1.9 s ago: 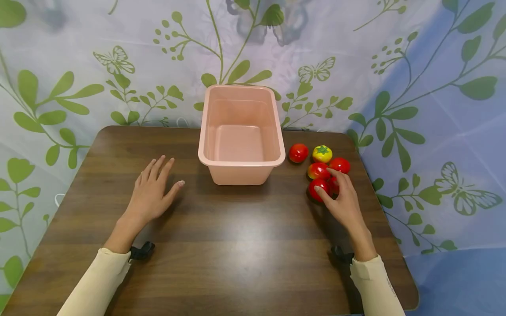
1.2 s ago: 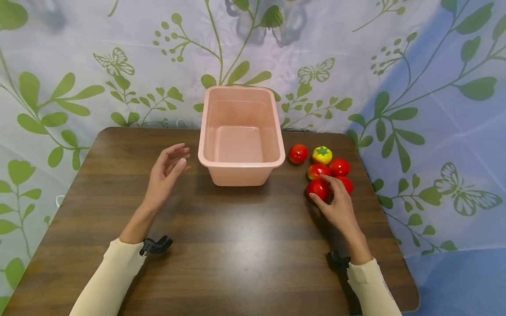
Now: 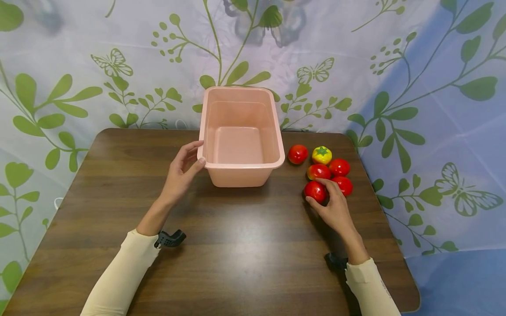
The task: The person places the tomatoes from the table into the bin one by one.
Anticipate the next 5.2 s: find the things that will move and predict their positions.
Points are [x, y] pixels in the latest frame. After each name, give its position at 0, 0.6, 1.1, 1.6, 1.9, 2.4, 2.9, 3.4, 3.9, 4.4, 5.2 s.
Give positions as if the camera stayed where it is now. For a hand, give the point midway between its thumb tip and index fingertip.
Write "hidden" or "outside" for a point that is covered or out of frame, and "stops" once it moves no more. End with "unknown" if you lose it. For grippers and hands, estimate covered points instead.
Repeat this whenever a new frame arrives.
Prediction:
red tomato with yellow top: [315, 192] [316, 188] [316, 178] [320, 164] [321, 158] [314, 152] [291, 144] [272, 147] [269, 149] [243, 161] [243, 161]
right hand: [316, 189] [318, 186] [318, 176] [324, 159] [325, 153] [317, 146] [295, 140] [275, 143] [269, 145] [273, 145] [295, 145]

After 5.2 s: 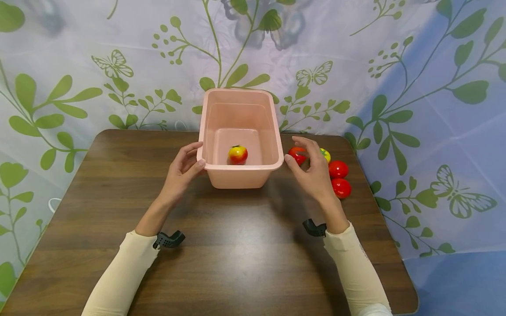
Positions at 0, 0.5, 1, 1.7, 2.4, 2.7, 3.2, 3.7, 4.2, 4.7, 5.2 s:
red tomato with yellow top: [316, 176] [316, 176] [316, 176] [316, 175] [308, 177] [308, 176] [312, 171] [321, 157] [326, 152] [315, 148] [285, 145]
right hand: [293, 147] [317, 157] [322, 164] [316, 169] [309, 174] [310, 173] [314, 167] [323, 153] [328, 147] [317, 143] [287, 142]

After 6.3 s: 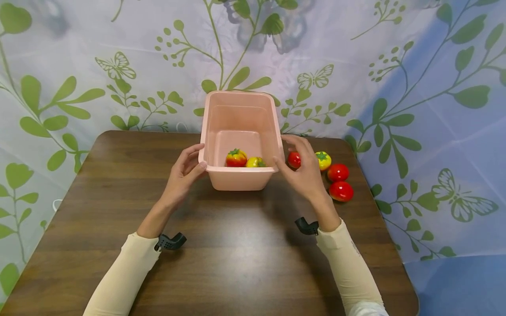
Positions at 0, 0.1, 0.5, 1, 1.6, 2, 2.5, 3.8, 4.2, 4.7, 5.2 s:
red tomato with yellow top: [341, 191] [341, 191] [341, 191] [341, 191] [341, 191] [341, 191] [341, 191] [338, 190] [341, 187] [346, 174] [348, 165]
right hand: [282, 148] [287, 148] [299, 151] [311, 156] [331, 163] [342, 171] [350, 180] [344, 187] [347, 183] [354, 170] [355, 160]

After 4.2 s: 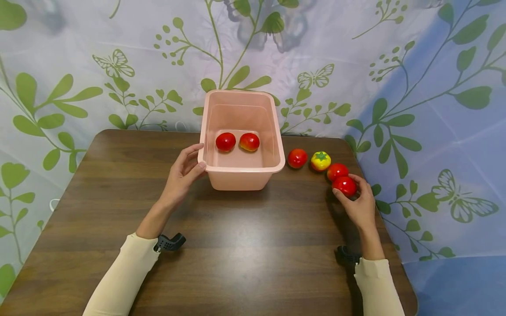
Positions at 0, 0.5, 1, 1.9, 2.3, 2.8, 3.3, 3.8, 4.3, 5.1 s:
red tomato with yellow top: [344, 187] [350, 174] [352, 165] [323, 150] [295, 144] [270, 147] [250, 153] stops
right hand: [347, 183] [354, 170] [355, 160] [326, 145] [298, 141] [272, 145] [271, 147] [274, 145] [281, 145] [304, 143]

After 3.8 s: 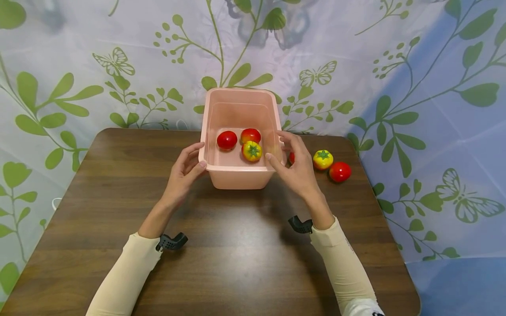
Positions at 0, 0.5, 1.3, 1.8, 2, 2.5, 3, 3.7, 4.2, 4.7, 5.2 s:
red tomato with yellow top: [292, 158] [292, 158] [292, 158] [292, 158] [297, 156] [293, 156] [294, 154] [304, 134] [305, 129] [291, 134] [270, 142]
right hand: [275, 144] [282, 143] [306, 141] [301, 147] [299, 150] [296, 155] [296, 153] [307, 132] [309, 127] [293, 133] [272, 143]

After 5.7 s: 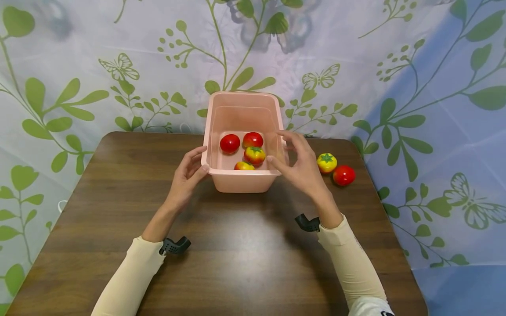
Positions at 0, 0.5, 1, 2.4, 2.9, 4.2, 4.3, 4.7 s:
right hand: [276, 145] [280, 145] [291, 144] [324, 151] [330, 152] [320, 162] stops

